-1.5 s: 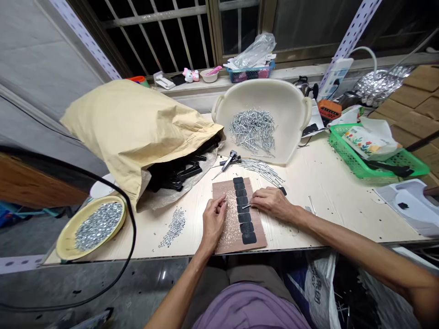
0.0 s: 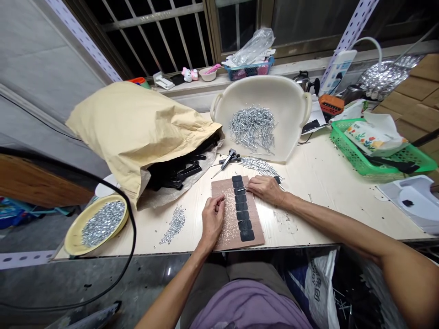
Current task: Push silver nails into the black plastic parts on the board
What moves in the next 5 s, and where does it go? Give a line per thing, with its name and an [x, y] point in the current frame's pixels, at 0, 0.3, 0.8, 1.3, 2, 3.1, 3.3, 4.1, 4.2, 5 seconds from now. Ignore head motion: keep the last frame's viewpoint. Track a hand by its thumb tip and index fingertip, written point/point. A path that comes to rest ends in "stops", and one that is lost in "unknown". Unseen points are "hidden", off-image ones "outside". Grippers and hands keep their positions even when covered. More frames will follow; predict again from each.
black plastic part with nail: [262, 185] [275, 204] [288, 210] stops
black plastic part with nail: [228, 159] [228, 159] [228, 161] [231, 161] [228, 209] [225, 223] [228, 222] [233, 226] [234, 225] [263, 198]
left hand: [224, 203]/[225, 197] [224, 203]/[226, 198] [210, 210]/[214, 203] [146, 240]/[152, 234] [147, 255]/[153, 256] [190, 218]/[194, 213] [195, 218]/[198, 214] [203, 218]/[206, 214] [205, 217]/[208, 214] [225, 210]/[224, 197]
right hand: [248, 192]/[249, 193] [262, 213]/[259, 212] [227, 179]/[223, 178] [217, 172]/[215, 171] [205, 218]/[197, 213] [206, 223]/[202, 222] [209, 223]/[206, 221] [215, 220]/[214, 222] [217, 220]/[216, 221] [247, 200]/[247, 200]

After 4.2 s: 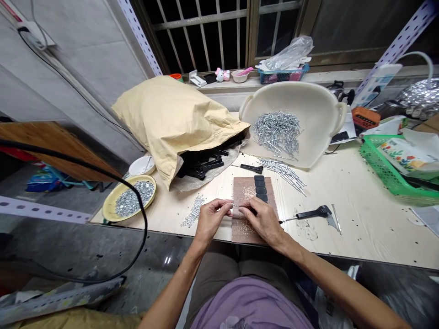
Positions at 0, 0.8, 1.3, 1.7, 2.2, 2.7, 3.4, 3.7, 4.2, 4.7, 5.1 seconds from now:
black plastic part with nail: [258, 217] [288, 197] [288, 188] [285, 183] [284, 204] [307, 224] stops
black plastic part with nail: [252, 168] [252, 168] [252, 168] [252, 168] [252, 168] [249, 167] [265, 171] [258, 193] [242, 207] [250, 206] [255, 205]
left hand: [232, 205]/[233, 202] [248, 202]/[247, 190] [250, 204]/[250, 195] [245, 205]/[248, 197] [245, 206]/[247, 198] [240, 210]/[245, 201] [182, 227]/[184, 225] [181, 223]/[183, 225] [210, 197]/[212, 199] [220, 197]/[220, 198] [226, 198]/[226, 197]
right hand: [243, 209]/[240, 210] [270, 197]/[269, 198] [271, 193]/[269, 195] [267, 193]/[268, 196] [269, 208]/[268, 209] [251, 172]/[252, 173] [253, 170]/[251, 166] [245, 194]/[238, 187] [229, 208]/[218, 201] [235, 204]/[228, 200] [239, 203]/[236, 201]

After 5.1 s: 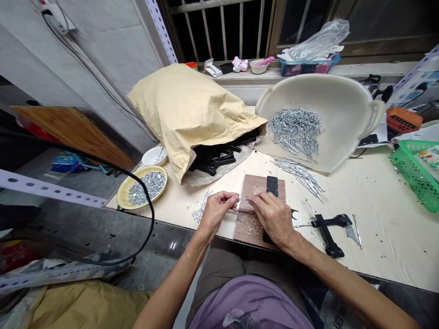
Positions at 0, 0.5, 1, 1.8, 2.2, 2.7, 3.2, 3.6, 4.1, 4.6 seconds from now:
black plastic part with nail: [333, 221] [333, 221] [333, 221] [333, 221] [333, 221] [333, 221] [333, 221] [333, 221] [371, 216] hidden
black plastic part with nail: [327, 236] [327, 236] [327, 236] [327, 236] [327, 236] [327, 236] [327, 236] [327, 236] [322, 217] hidden
black plastic part with nail: [269, 207] [271, 209] [275, 212] [298, 200] [298, 196] [295, 213] [300, 184] [330, 197] [340, 215] hidden
left hand: [239, 197]/[238, 196] [242, 197]/[241, 197] [247, 200]/[246, 199] [264, 201]/[260, 190] [259, 199]/[261, 193] stops
right hand: [252, 204]/[249, 201] [253, 203]/[254, 203] [257, 204]/[255, 205] [284, 192]/[280, 194] [284, 198]/[280, 201] [282, 206]/[277, 209] [283, 193]/[279, 196] [311, 197]/[302, 195] [328, 211]/[323, 212] outside/[431, 265]

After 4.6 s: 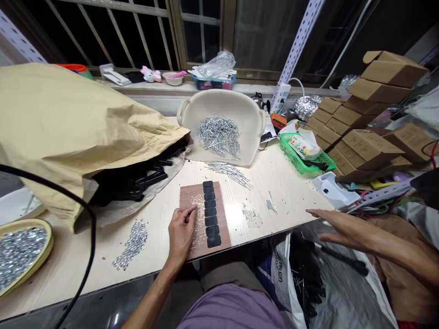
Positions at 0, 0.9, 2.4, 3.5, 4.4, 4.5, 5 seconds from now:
bunch of black plastic parts: hidden [144, 184] [118, 216] [118, 213] [130, 203] [141, 199] [168, 194]
left hand: [195, 212]/[197, 206] [159, 210]/[163, 205] [120, 213]/[123, 207] [129, 207]/[135, 200] [149, 203]/[148, 194] [157, 201]/[157, 192] [186, 197]/[187, 194]
right hand: [315, 229]/[304, 210] [156, 182]/[154, 182] [131, 207]/[128, 202] [141, 198]/[148, 202] [156, 190]/[157, 188] [158, 198]/[152, 194] [224, 172]/[221, 174]

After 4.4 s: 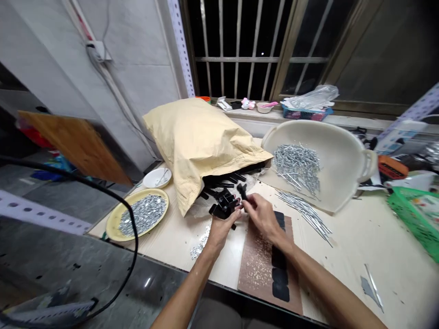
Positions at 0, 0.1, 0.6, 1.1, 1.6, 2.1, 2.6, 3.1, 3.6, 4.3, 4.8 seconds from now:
bunch of black plastic parts: [226, 204] [236, 205] [257, 209] [264, 215] [280, 224] [271, 215] [285, 219] [277, 205] [284, 214] [302, 221] [271, 201]
silver nail: hidden hidden hidden [318, 198] [318, 224] hidden hidden hidden hidden hidden hidden
silver nail: hidden hidden hidden hidden hidden [309, 221] [320, 211] hidden hidden hidden hidden
silver nail: hidden hidden hidden hidden hidden hidden hidden hidden [327, 229] [328, 211] hidden
left hand: [242, 211]/[239, 201] [249, 213]/[246, 203] [275, 221]/[272, 217] [279, 226]/[274, 218] [293, 233]/[286, 219] [292, 231]/[287, 223] [302, 234]/[296, 220] [300, 218]/[293, 209] [300, 225]/[293, 215] [321, 237]/[313, 222] [292, 216]/[286, 207]
right hand: [247, 201]/[245, 199] [250, 211]/[245, 204] [305, 206]/[299, 207] [324, 204]/[316, 203] [326, 225]/[319, 226] [316, 223]/[315, 227] [328, 209]/[330, 193] [339, 215]/[335, 219] [338, 232]/[334, 230] [339, 207]/[343, 194] [318, 197]/[314, 198]

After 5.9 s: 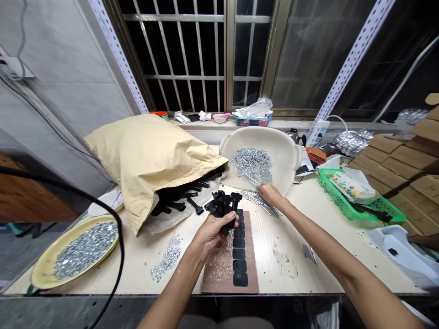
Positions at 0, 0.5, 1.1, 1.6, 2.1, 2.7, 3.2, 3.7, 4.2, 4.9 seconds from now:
bunch of black plastic parts: [223, 205] [230, 205] [237, 208] [236, 210] [237, 205] [236, 204] [244, 199] [245, 201] [241, 200] [240, 202]
silver nail: hidden [261, 198] [243, 190] [237, 190] hidden hidden hidden hidden hidden hidden
left hand: [237, 213]/[236, 214] [244, 217]/[241, 210] [252, 217]/[247, 216] [251, 218]/[247, 217] [249, 218]/[246, 211] [242, 213]/[237, 211] [245, 196]/[244, 193] [249, 201]/[250, 197] [253, 211]/[248, 209] [246, 215]/[244, 206]
right hand: [263, 190]/[260, 192] [264, 198]/[264, 201] [250, 182]/[254, 169] [244, 181]/[249, 172] [238, 188]/[242, 178] [235, 199]/[232, 189] [247, 196]/[235, 199] [249, 194]/[240, 193] unknown

